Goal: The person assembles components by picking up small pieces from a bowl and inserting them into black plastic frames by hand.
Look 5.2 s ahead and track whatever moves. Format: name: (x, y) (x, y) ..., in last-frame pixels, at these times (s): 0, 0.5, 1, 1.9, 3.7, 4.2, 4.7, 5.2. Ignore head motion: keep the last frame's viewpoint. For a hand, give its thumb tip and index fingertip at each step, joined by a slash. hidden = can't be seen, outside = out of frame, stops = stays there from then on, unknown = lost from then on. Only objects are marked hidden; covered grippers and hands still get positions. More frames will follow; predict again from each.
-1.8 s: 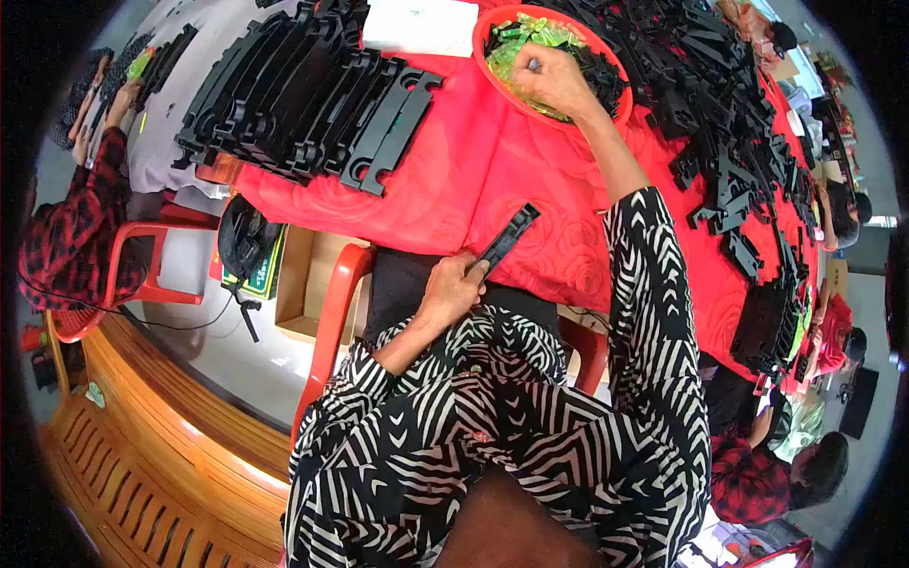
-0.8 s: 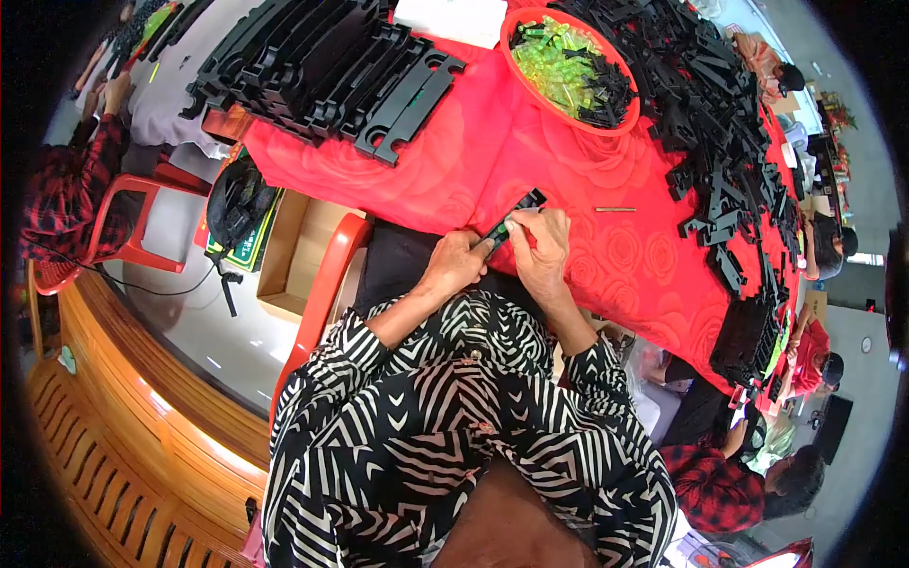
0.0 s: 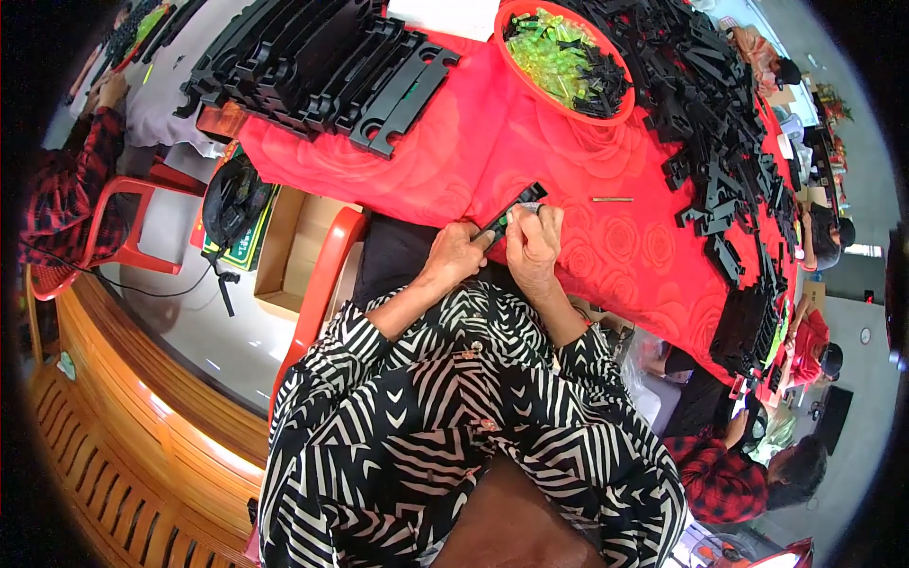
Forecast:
thin metal rod tool: (612, 199) (612, 199) (612, 199) (612, 199) hidden (531, 208) (524, 208) (517, 208)
right hand: (515, 219)/(516, 211) (513, 216)/(514, 209) (517, 212)/(520, 207) (514, 213)/(514, 213) (612, 201)/(614, 195) (584, 153)/(571, 140) unknown

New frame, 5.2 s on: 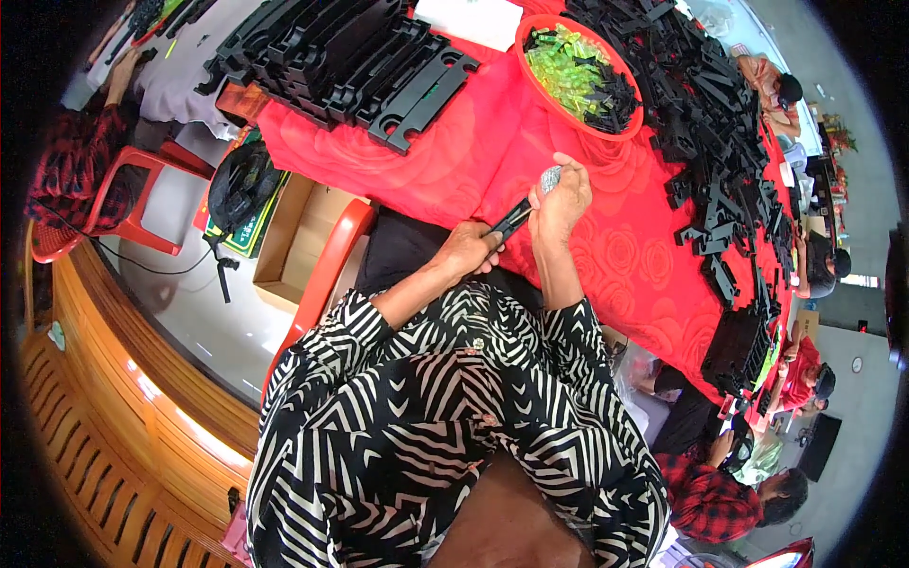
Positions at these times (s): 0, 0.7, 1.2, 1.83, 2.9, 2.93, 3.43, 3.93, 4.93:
right hand: (568, 165)/(560, 156) (568, 174)/(561, 165) (573, 173)/(565, 163) (575, 175)/(567, 166) (576, 180)/(569, 172) (576, 180)/(570, 172) (561, 179)/(553, 169) (553, 167)/(540, 159) (543, 164)/(533, 158)

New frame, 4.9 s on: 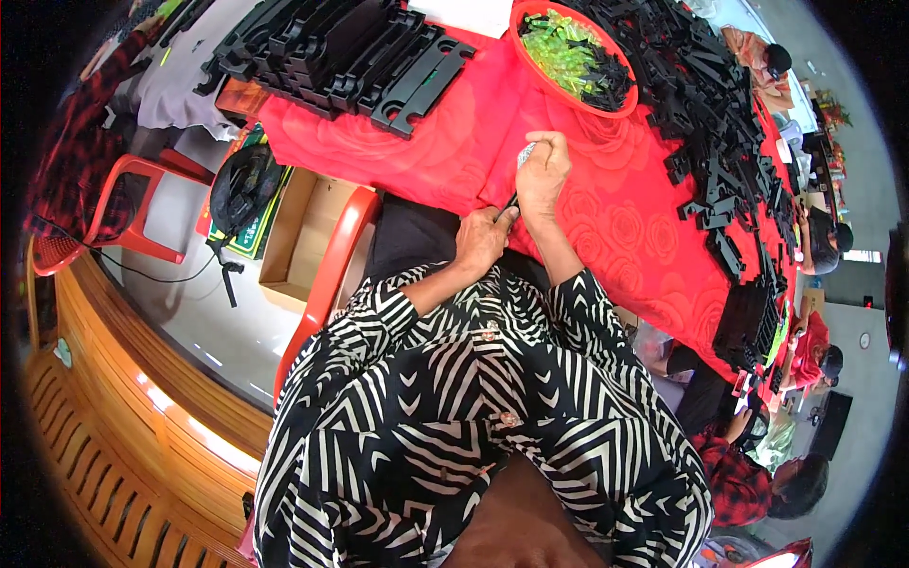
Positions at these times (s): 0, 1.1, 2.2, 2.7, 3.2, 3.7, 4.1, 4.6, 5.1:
long black plastic frame: (508, 207) (520, 205) (545, 219) (560, 223) (558, 221) (559, 221) (565, 227) (548, 219) (538, 211)
left hand: (514, 209)/(505, 234) (509, 210)/(519, 227) (532, 226)/(532, 240) (534, 241)/(534, 244) (532, 238)/(526, 250) (534, 237)/(531, 248) (542, 239)/(539, 249) (525, 227)/(519, 238) (515, 217)/(500, 215)
right hand: (545, 143)/(535, 137) (606, 152)/(597, 145) (603, 181)/(565, 176) (644, 182)/(610, 172) (633, 178)/(602, 172) (637, 179)/(604, 171) (654, 190)/(616, 178) (647, 179)/(625, 168) (601, 155)/(603, 147)

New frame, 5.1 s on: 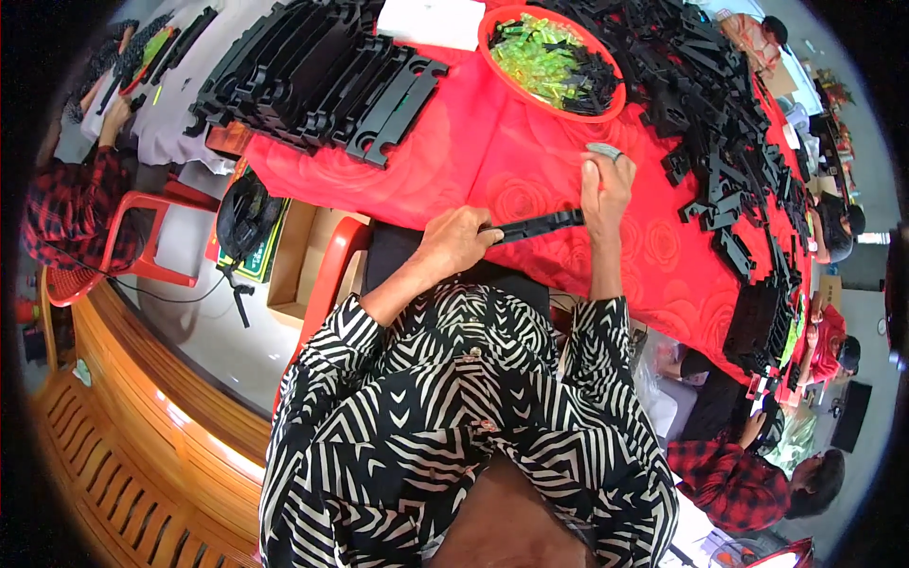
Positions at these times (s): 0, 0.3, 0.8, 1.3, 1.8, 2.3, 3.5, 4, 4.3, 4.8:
long black plastic frame: (523, 229) (522, 235) (501, 180) (507, 150) (522, 169) (541, 197) (518, 224) (510, 246) (507, 258) (519, 240)
left hand: (499, 237)/(485, 236) (496, 239)/(481, 238) (486, 190)/(468, 146) (506, 180)/(513, 183) (510, 197)/(511, 204) (525, 225)/(516, 238) (523, 222)/(518, 245) (520, 232)/(520, 254) (516, 240)/(520, 258) (521, 239)/(522, 257)
right hand: (585, 164)/(588, 156) (590, 175)/(592, 169) (537, 196)/(532, 200) (523, 210)/(514, 191) (606, 169)/(605, 151) (611, 104)/(548, 111) (544, 147)/(528, 158) (534, 159)/(531, 177) (524, 167)/(527, 187) (574, 169)/(530, 177)

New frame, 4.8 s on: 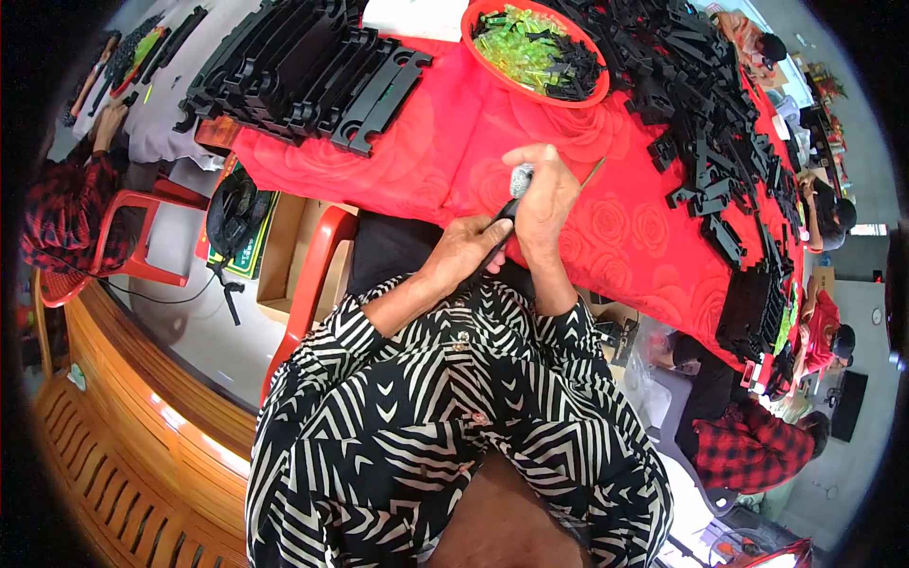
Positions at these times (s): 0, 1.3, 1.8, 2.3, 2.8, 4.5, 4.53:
long black plastic frame: (503, 223) (510, 227) (496, 232) (495, 225) (478, 210) stops
thin metal rod tool: (591, 175) (591, 175) (591, 175) (591, 175) (604, 169) (483, 206) (482, 205)
left hand: (505, 223)/(507, 241) (508, 230)/(508, 241) (502, 227)/(502, 244) (484, 230)/(488, 242) (468, 225)/(466, 244) (479, 215)/(465, 248) (480, 214)/(466, 247)
right hand: (555, 149)/(511, 160) (562, 153)/(529, 164) (521, 156)/(521, 179) (539, 155)/(522, 150) (584, 194)/(585, 179) (506, 146)/(492, 138) (506, 147)/(492, 140)

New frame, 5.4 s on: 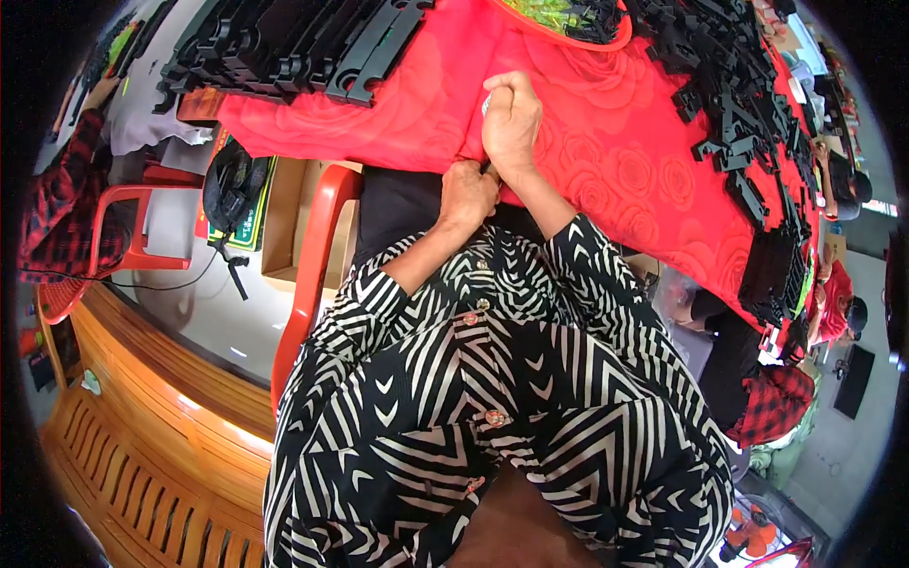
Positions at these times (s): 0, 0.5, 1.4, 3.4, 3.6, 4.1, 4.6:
right hand: (504, 89)/(493, 89) (554, 96)/(540, 87) (552, 102)/(541, 92) (548, 102)/(532, 94) (543, 103)/(530, 95) (540, 102)/(522, 97) (541, 106)/(521, 103)

